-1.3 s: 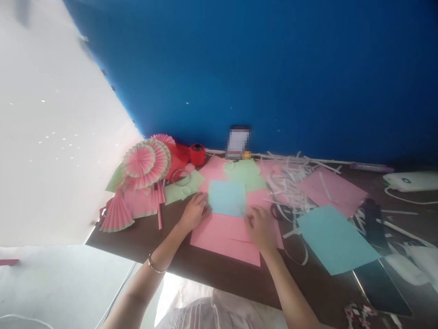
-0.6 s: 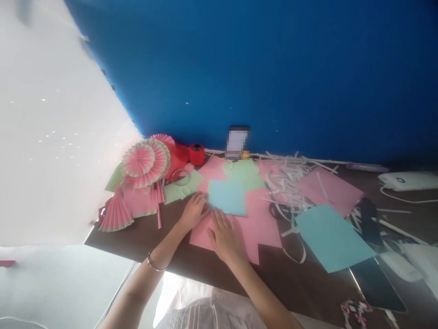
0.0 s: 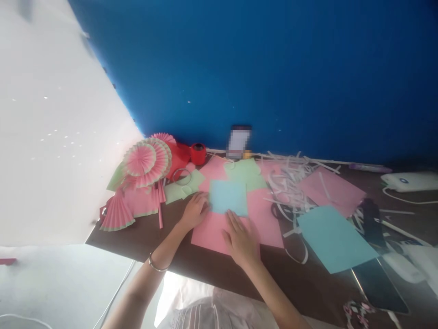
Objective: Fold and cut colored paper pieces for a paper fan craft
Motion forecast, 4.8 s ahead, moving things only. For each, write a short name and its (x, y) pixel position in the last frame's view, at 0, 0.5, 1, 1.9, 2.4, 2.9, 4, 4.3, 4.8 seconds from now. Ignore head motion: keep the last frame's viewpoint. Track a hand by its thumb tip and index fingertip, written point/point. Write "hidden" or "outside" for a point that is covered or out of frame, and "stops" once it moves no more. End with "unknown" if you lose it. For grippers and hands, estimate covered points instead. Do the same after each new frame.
left hand: (208, 206)/(208, 206) (208, 206)/(208, 206) (208, 206)/(209, 206) (221, 227)/(230, 211) (221, 225)/(230, 211) (221, 225)/(230, 211) (212, 213)/(221, 206) (202, 210)/(210, 209) (204, 209)/(213, 209)
right hand: (222, 230)/(223, 212) (242, 212)/(245, 214) (242, 212)/(246, 218) (232, 223)/(230, 212) (241, 226)/(238, 215) (243, 213)/(246, 217) (252, 214)/(252, 210) (253, 218)/(250, 215) (248, 217)/(244, 215)

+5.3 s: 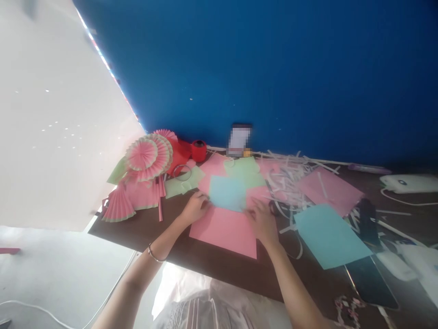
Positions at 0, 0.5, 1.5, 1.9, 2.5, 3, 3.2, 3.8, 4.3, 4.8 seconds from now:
light blue paper sheet: (228, 194) (227, 193) (227, 192) (227, 192) (227, 193) (221, 187) (224, 188) (229, 218) stops
left hand: (210, 203)/(210, 205) (207, 202)/(209, 203) (235, 227)/(236, 209) (231, 226)/(233, 209) (210, 213)/(209, 197) (211, 204)/(213, 208) (213, 202)/(214, 203) (222, 203)/(215, 204) (217, 194)/(219, 195) (212, 196)/(216, 197)
right hand: (244, 209)/(247, 212) (246, 209)/(247, 211) (238, 219)/(236, 209) (245, 220)/(244, 210) (244, 219)/(243, 210) (240, 209)/(232, 208) (243, 208)/(237, 210) (245, 204)/(243, 209) (247, 200)/(244, 203) (250, 208)/(244, 212)

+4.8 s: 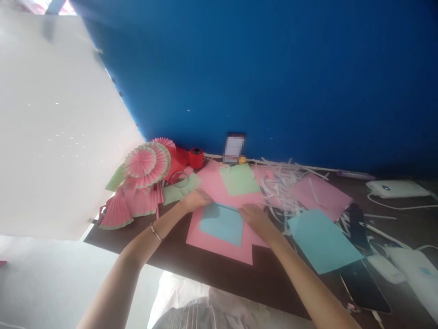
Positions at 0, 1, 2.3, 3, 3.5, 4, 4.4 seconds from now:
light blue paper sheet: (222, 223) (224, 229) (226, 238) (226, 239) (229, 230) (229, 216) (238, 191)
left hand: (209, 202)/(213, 204) (217, 209)/(218, 208) (221, 216)/(222, 217) (216, 220)/(216, 219) (218, 212)/(218, 210) (217, 197)/(217, 197) (218, 185)/(223, 185)
right hand: (246, 213)/(240, 218) (241, 212)/(241, 214) (243, 214)/(243, 213) (241, 217)/(240, 214) (239, 211)/(239, 215) (244, 200)/(243, 198) (253, 194)/(246, 192)

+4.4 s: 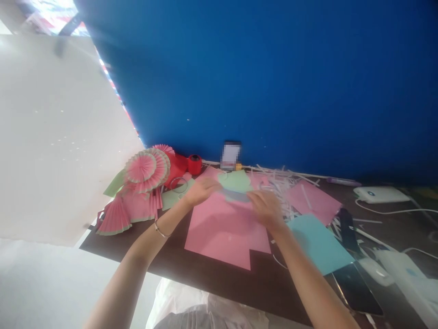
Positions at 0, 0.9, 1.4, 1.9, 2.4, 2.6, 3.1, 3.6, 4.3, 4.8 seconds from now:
light blue paper sheet: (235, 196) (224, 200) stops
left hand: (215, 190)/(221, 190) (212, 211)/(213, 212) (214, 209)/(214, 210) (214, 206)/(209, 206) (213, 206)/(208, 205) (213, 206)/(208, 205) (212, 216)/(220, 211) (220, 227)/(222, 210) (219, 226)/(222, 212) (210, 212)/(216, 210)
right hand: (249, 199)/(242, 196) (231, 216)/(226, 219) (231, 213)/(229, 217) (231, 209)/(231, 212) (232, 210)/(229, 211) (234, 214)/(222, 211) (232, 211)/(226, 207) (234, 209)/(236, 212) (235, 225)/(233, 211) (238, 216)/(232, 215)

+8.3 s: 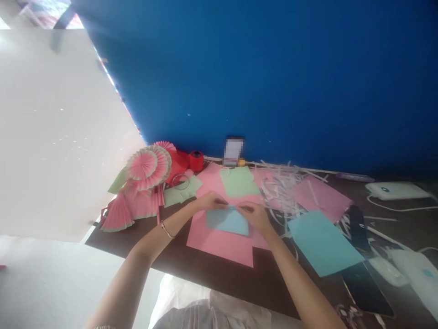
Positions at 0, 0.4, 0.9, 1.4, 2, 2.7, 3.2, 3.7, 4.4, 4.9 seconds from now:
left hand: (227, 207)/(228, 207) (229, 209)/(230, 208) (232, 211)/(232, 208) (222, 207)/(223, 208) (217, 206)/(216, 207) (216, 203)/(212, 205) (216, 204)/(215, 203) (217, 207)/(217, 207) (224, 208)/(226, 211) (219, 210)/(219, 208)
right hand: (238, 207)/(236, 209) (238, 208)/(237, 210) (241, 206)/(239, 208) (239, 209)/(235, 211) (234, 209)/(232, 212) (233, 205)/(234, 209) (234, 208)/(236, 211) (238, 210)/(237, 213) (238, 208)/(238, 211) (242, 206)/(243, 202)

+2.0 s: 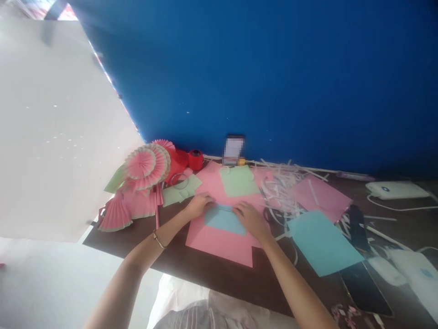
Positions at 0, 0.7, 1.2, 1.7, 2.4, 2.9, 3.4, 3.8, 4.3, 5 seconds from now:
light blue paper sheet: (224, 218) (225, 217) (223, 220) (226, 220) (223, 220) (225, 221) (228, 219) (226, 214) (229, 192) (227, 203)
left hand: (216, 205)/(215, 206) (215, 203)/(211, 204) (215, 204)/(214, 202) (216, 206)/(217, 207) (224, 208)/(225, 210) (219, 210)/(219, 208) (212, 204)/(213, 203) (212, 200)/(214, 202) (207, 198)/(214, 199) (215, 211)/(218, 212)
right hand: (234, 209)/(232, 212) (233, 205)/(233, 209) (234, 207)/(235, 210) (238, 209)/(237, 212) (238, 208)/(238, 210) (242, 205)/(243, 202) (247, 207)/(248, 205) (242, 207)/(240, 202) (247, 207)/(240, 207) (238, 216)/(235, 217)

